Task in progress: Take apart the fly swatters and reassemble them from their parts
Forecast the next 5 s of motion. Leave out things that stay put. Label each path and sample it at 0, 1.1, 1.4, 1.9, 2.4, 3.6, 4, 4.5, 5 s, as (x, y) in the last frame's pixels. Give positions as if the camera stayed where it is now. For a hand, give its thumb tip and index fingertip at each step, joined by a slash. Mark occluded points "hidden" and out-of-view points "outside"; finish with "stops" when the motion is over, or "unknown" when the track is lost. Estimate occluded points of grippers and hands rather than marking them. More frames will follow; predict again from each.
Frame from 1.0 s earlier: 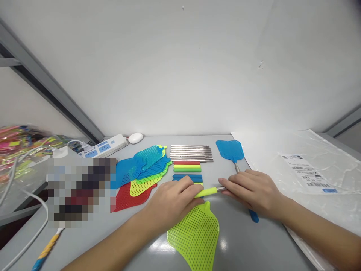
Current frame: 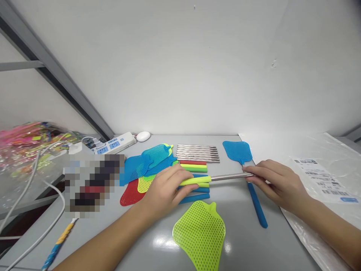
lime green handle grip: (195, 181) (196, 187) (199, 195) (203, 197) (203, 177) (211, 194) (209, 195) (191, 184) (194, 185)
telescopic metal rod: (230, 177) (229, 184) (232, 190) (234, 195) (234, 176) (240, 182) (230, 196) (213, 183) (216, 188)
lime green swatter head: (200, 234) (200, 234) (200, 234) (200, 234) (200, 234) (200, 234) (200, 234) (200, 234) (231, 222)
left hand: (196, 187)/(195, 181) (195, 193)/(199, 180) (200, 214)/(200, 180) (212, 219)/(204, 179) (195, 192)/(190, 167) (197, 204)/(190, 210) (207, 201)/(204, 194) (197, 205)/(188, 189) (193, 197)/(186, 188)
right hand: (251, 176)/(244, 170) (246, 183)/(240, 181) (246, 189)/(241, 189) (243, 196)/(239, 195) (241, 177)/(236, 178) (247, 179)/(242, 181) (240, 199)/(234, 196) (233, 236)/(218, 213) (237, 233)/(230, 203)

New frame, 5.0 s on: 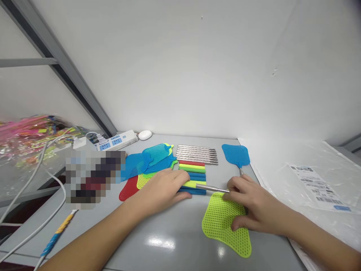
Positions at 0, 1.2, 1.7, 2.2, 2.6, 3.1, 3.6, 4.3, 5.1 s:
lime green handle grip: (192, 184) (193, 181) (201, 185) (199, 183) (198, 183) (197, 183) (199, 191) (200, 193) (228, 195)
telescopic metal rod: (213, 188) (212, 177) (219, 179) (216, 176) (216, 176) (215, 176) (221, 182) (228, 181) (249, 186)
lime green swatter head: (226, 222) (257, 148) (248, 162) (254, 159) (254, 160) (253, 160) (263, 163) (263, 161) (282, 152)
left hand: (190, 195)/(184, 187) (188, 187)/(192, 181) (195, 193)/(202, 186) (193, 191)/(199, 185) (194, 190)/(200, 183) (193, 190)/(200, 182) (200, 194)/(201, 202) (206, 185)/(210, 205) (229, 202)/(230, 211)
right hand: (230, 232)/(225, 204) (257, 156)/(256, 152) (247, 166)/(250, 182) (251, 166)/(256, 186) (249, 167)/(257, 188) (247, 168)/(257, 188) (252, 174)/(258, 191) (250, 170)/(245, 173) (263, 164)/(265, 176)

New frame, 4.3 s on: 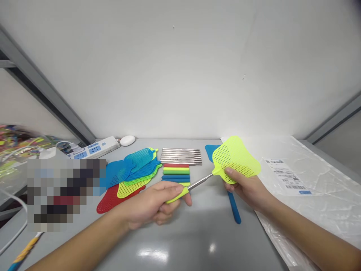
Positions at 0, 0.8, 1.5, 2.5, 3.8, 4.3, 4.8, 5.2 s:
lime green handle grip: (177, 196) (206, 195) (244, 200) (245, 205) (237, 209) stops
telescopic metal rod: (200, 181) (220, 184) (239, 170) (236, 179) (225, 178) (225, 178) hidden hidden
lime green swatter head: (235, 160) (250, 151) (237, 145) (228, 153) (224, 153) stops
blue fly swatter: (231, 197) (231, 197) (231, 197) (225, 177) (214, 173) stops
blue handle grip: (182, 196) (182, 196) (182, 196) (182, 196) (179, 201) (192, 223) (183, 189) (176, 180)
telescopic metal rod: hidden hidden hidden hidden (181, 150) (179, 149) (209, 155) (199, 179)
left hand: (186, 187)/(190, 206) (207, 201)/(210, 210) (228, 230)/(232, 208) (245, 229)/(239, 205) (183, 206)/(177, 200) (195, 230)/(188, 220) (183, 192)/(184, 192) (174, 185)/(176, 184)
right hand: (226, 169)/(223, 172) (237, 162)/(240, 173) (235, 152)/(240, 162) (227, 159)/(229, 154) (186, 148)/(186, 150) (180, 150)/(180, 151) (218, 162)/(213, 155) (220, 180)/(208, 175)

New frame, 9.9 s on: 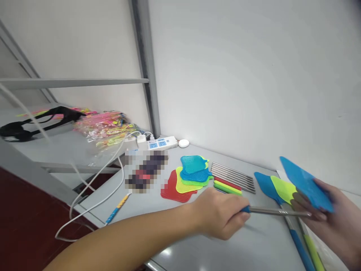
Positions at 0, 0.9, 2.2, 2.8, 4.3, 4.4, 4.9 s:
blue handle grip: (245, 209) (230, 188) (224, 186) (226, 190) outside outside (247, 256)
telescopic metal rod: (279, 212) (249, 187) (244, 186) (246, 194) (302, 213) (293, 221) (283, 221)
blue swatter head: hidden (308, 187) (296, 189) (302, 200) (327, 188) (324, 193) (341, 197)
left hand: (246, 216)/(247, 210) (232, 192)/(234, 190) (227, 189)/(229, 188) (231, 194)/(228, 194) (316, 221)/(313, 233) (305, 214)/(312, 234) (285, 217)/(285, 236)

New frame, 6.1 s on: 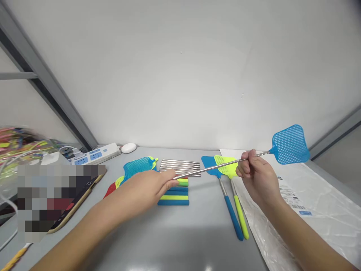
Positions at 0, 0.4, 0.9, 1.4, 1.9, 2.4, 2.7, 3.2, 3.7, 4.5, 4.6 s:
blue handle grip: (164, 181) (143, 178) (152, 176) (145, 173) (134, 175) (154, 184) (156, 182) (138, 173) (147, 181) (139, 174) (140, 174)
telescopic metal rod: (220, 166) (214, 164) (235, 170) (245, 159) (235, 163) (224, 175) (226, 172) (206, 167) (203, 176) (192, 166) (193, 167)
blue swatter head: (290, 145) (304, 143) (320, 163) (309, 163) (299, 164) (291, 164) (297, 161) (276, 157) (268, 167) (259, 155) (263, 156)
left hand: (176, 182)/(167, 192) (152, 181)/(138, 186) (150, 177)/(136, 185) (144, 172)/(134, 179) (137, 165)/(126, 179) (159, 178)/(152, 188) (164, 183)/(156, 183) (144, 169)/(139, 173) (152, 173)/(146, 184) (143, 167)/(134, 181) (143, 166)/(134, 181)
right hand: (256, 150)/(243, 158) (272, 143)/(266, 151) (234, 164)/(223, 170) (264, 151)/(257, 155) (255, 155)/(253, 160) (224, 168)/(214, 172) (224, 168)/(214, 171) (255, 154)/(245, 158) (236, 163)/(221, 163) (262, 156)/(250, 160) (259, 157)/(254, 164)

